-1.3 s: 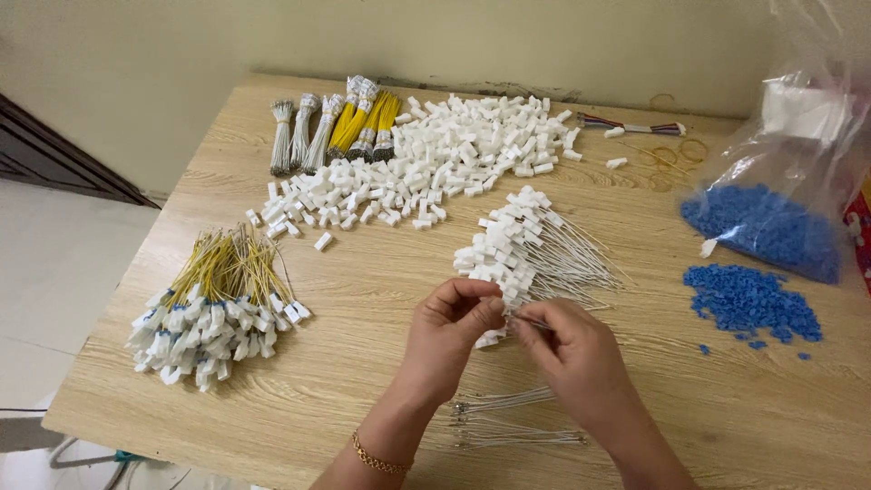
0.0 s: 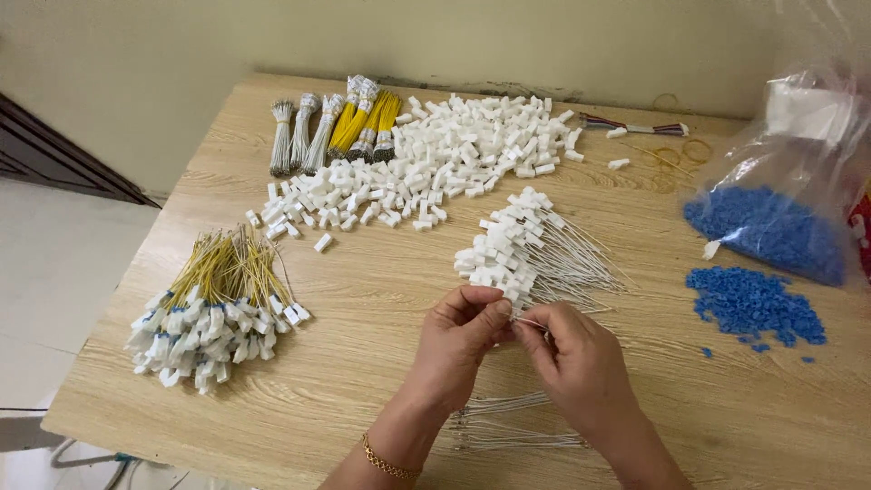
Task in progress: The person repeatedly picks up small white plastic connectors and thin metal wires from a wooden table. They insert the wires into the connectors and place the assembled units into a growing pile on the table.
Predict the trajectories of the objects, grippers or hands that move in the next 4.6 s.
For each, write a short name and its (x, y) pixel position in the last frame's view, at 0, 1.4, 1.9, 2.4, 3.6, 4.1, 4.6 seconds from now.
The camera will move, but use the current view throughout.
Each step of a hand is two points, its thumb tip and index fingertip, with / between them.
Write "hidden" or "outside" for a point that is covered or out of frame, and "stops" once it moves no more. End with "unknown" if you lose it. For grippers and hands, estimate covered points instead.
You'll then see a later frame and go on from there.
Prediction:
white plastic connector: (323, 242) (489, 288) (504, 296) (509, 301) (512, 301) (512, 306) (516, 308)
left hand: (501, 307)/(498, 299) (480, 286)/(484, 276) (491, 294)/(494, 277) (500, 301)/(501, 288) (499, 298)/(501, 289) (493, 295)/(496, 285) (503, 303)/(505, 294)

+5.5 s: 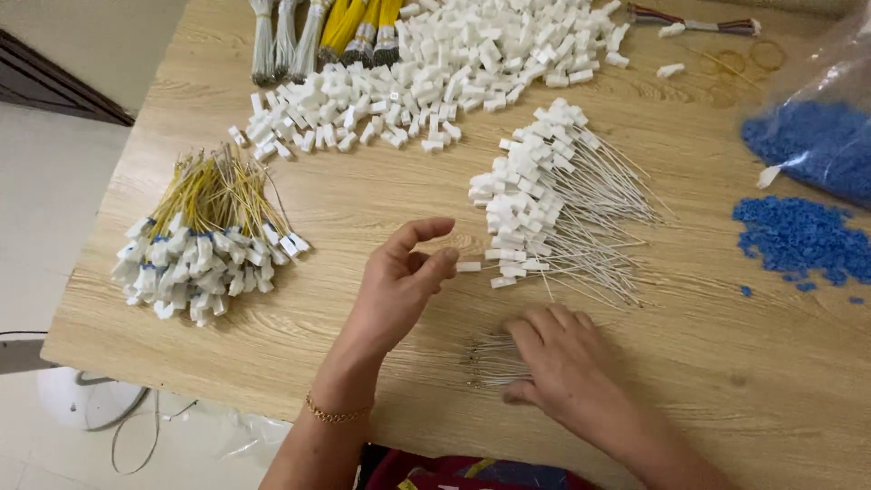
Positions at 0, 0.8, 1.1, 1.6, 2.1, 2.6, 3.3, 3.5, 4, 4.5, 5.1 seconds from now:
bunch of thin white wires: (501, 361) (523, 306) (524, 304) (560, 274) (592, 254) (594, 243) (600, 248) (602, 247) (608, 248) (596, 249) (589, 248)
white plastic connector: hidden hidden hidden hidden hidden (517, 237) (528, 246) (524, 242) (526, 245) (532, 248) (541, 247)
left hand: (454, 252)/(452, 227) (464, 278)/(466, 253) (450, 246)/(467, 217) (443, 167)/(445, 155) (452, 150)/(445, 146) (511, 241)/(516, 233) (514, 240)/(526, 235) (508, 236)/(520, 230) (507, 235)/(522, 234) (516, 239)/(528, 239) (525, 236)/(533, 235)
right hand: (506, 398)/(504, 326) (534, 321)/(540, 312) (534, 324)/(531, 315) (559, 294)/(555, 292) (574, 265)/(562, 268) (559, 256)/(554, 249) (564, 261)/(567, 257) (564, 260)/(565, 258) (569, 260)/(567, 251) (566, 263)/(568, 251) (562, 257)/(567, 243)

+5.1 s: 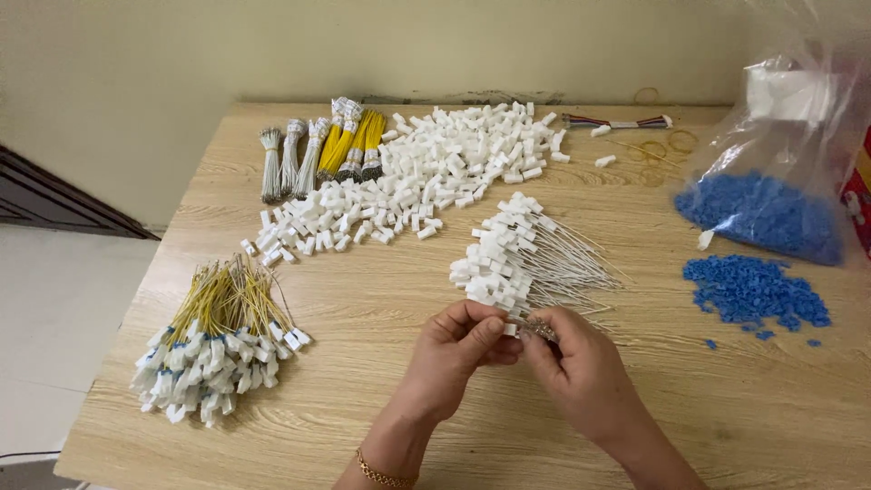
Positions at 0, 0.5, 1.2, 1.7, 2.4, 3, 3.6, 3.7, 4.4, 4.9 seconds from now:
bunch of thin white wires: (543, 332) (541, 328) (588, 300) (572, 318) (553, 335) (553, 337) (544, 332) (544, 337) (538, 328) (570, 308)
white plastic connector: hidden hidden hidden (452, 260) (500, 304) (502, 308) (508, 314) (510, 318) (516, 318) hidden
white plastic connector: (426, 233) (426, 233) (426, 233) (426, 233) (426, 233) (426, 233) (426, 233) (426, 233) (426, 233) (460, 266)
left hand: (493, 321)/(501, 319) (492, 315)/(498, 312) (436, 239)/(427, 227) (448, 268)/(445, 261) (488, 303)/(489, 296) (486, 304)/(488, 298) (497, 309)/(494, 302) (495, 309)/(494, 304) (502, 309)/(501, 303) (442, 239)/(446, 229)
right hand: (528, 338)/(531, 324) (527, 330)/(527, 320) (570, 305)/(571, 287) (545, 329)/(538, 314) (531, 339)/(536, 326) (530, 340)/(535, 323) (529, 338)/(536, 322) (526, 341)/(532, 326) (523, 329)/(528, 325) (554, 311)/(550, 292)

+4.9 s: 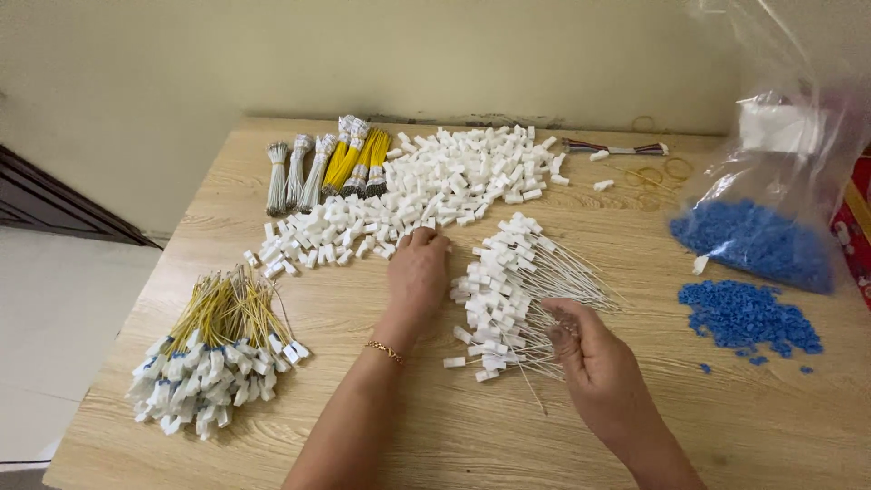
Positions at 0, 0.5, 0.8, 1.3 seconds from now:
bunch of thin white wires: (566, 327) (551, 338) (552, 342) (545, 356)
white plastic connector: (463, 274) (487, 309) (500, 327) (505, 330)
left hand: (441, 252)/(444, 241) (487, 322)/(494, 305) (491, 323)/(493, 310) (498, 330)/(496, 316)
right hand: (550, 329)/(547, 309) (529, 345)/(529, 339) (527, 351)/(527, 338) (523, 362)/(531, 351)

